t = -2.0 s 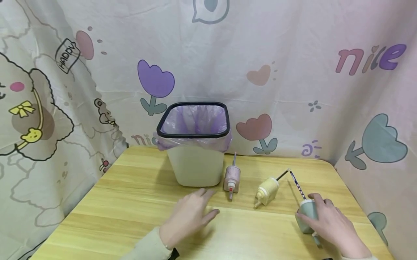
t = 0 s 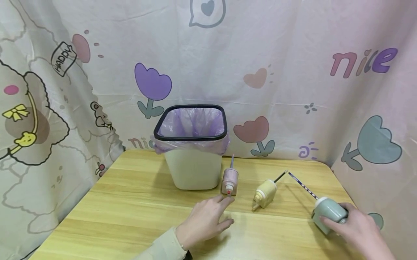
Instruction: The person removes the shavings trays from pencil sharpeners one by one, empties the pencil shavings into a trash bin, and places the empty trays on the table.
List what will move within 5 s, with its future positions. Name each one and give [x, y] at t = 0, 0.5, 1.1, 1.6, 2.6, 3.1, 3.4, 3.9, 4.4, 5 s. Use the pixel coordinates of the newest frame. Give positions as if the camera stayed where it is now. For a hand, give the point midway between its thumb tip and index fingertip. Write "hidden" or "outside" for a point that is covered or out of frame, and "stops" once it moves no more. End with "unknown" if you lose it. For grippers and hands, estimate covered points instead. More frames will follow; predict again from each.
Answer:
green pencil sharpener with blue pencil: [328, 214] [334, 211] [328, 202] [316, 197] [294, 194] [280, 196] [272, 198] [264, 200] [259, 203] [256, 204]
clear gray shavings tray: hidden hidden [311, 203] [298, 197] [275, 196] [261, 197] [254, 200] [245, 202] [239, 205] [237, 207]
left hand: [230, 213] [229, 210] [229, 207] [231, 206] [236, 206] [237, 203] [238, 202] [240, 203] [241, 206] [240, 209]
right hand: [330, 215] [334, 212] [329, 200] [315, 194] [290, 194] [274, 196] [267, 198] [257, 202] [249, 205] [247, 207]

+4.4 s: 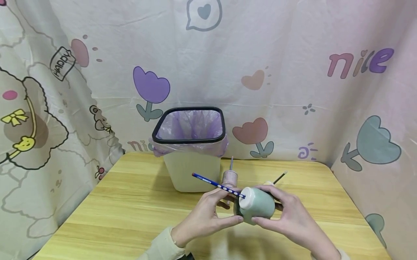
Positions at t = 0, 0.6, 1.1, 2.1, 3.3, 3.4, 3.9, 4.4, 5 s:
green pencil sharpener with blue pencil: [257, 204] [254, 206] [254, 207] [254, 210] [258, 207] [258, 207] [261, 207] [266, 205] [276, 201]
clear gray shavings tray: [238, 207] [235, 209] [235, 210] [235, 212] [235, 208] [235, 208] [235, 206] [236, 202] [234, 198]
left hand: [239, 208] [239, 210] [239, 213] [238, 214] [234, 210] [234, 209] [232, 207] [228, 205] [226, 200]
right hand: [248, 207] [246, 209] [245, 210] [245, 210] [249, 209] [250, 208] [252, 207] [257, 206] [268, 201]

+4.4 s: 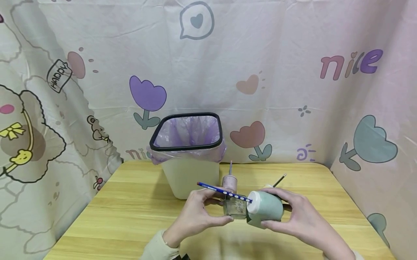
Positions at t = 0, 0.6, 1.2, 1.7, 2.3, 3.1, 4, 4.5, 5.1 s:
green pencil sharpener with blue pencil: [265, 209] [275, 204] [285, 200] [294, 200] [303, 199] [309, 202] stops
clear gray shavings tray: [236, 207] [234, 203] [232, 200] [230, 199] [229, 198] [228, 197] hidden hidden [228, 198]
left hand: [228, 210] [226, 206] [223, 205] [222, 203] [220, 202] [219, 201] unknown
right hand: [257, 210] [268, 205] [278, 200] [288, 200] [298, 199] [307, 200] stops

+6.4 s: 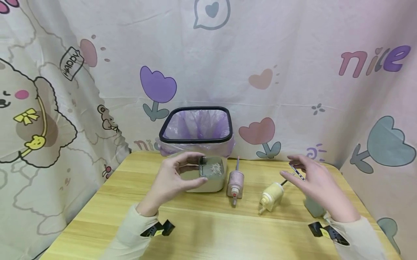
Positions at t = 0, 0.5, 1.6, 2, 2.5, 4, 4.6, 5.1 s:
clear gray shavings tray: [212, 168] [196, 149] [179, 128] [172, 120] [173, 120] hidden hidden [184, 122]
left hand: [200, 170] [185, 150] [169, 126] [163, 121] [166, 118] [175, 116] [176, 118] [177, 121]
right hand: [282, 165] [251, 149] [224, 135] stops

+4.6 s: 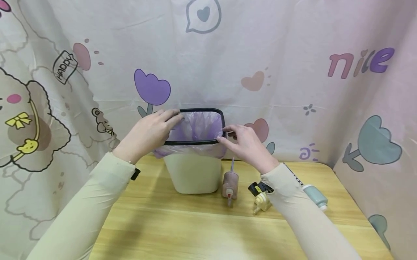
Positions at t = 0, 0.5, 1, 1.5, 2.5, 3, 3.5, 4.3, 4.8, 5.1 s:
clear gray shavings tray: hidden [178, 124] [182, 125] [202, 135] [246, 175] [260, 196] [270, 213] [273, 223] stops
left hand: [170, 119] [171, 123] [173, 125] [193, 137] [239, 178] [254, 199] [264, 217] [267, 230] stops
right hand: [216, 135] [216, 136] [218, 138] [235, 144] [268, 155] [277, 160] [280, 164] [280, 168] stops

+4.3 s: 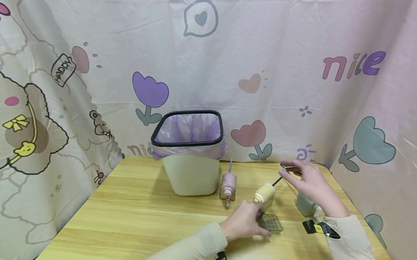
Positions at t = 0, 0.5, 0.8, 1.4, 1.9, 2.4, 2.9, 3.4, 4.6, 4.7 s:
left hand: [265, 230] [266, 230] [267, 230] [266, 227] [245, 221] [222, 206] [208, 195] [204, 192] stops
right hand: [278, 168] [277, 169] [276, 169] [274, 170] [268, 175] [264, 182] [262, 185] [260, 191] stops

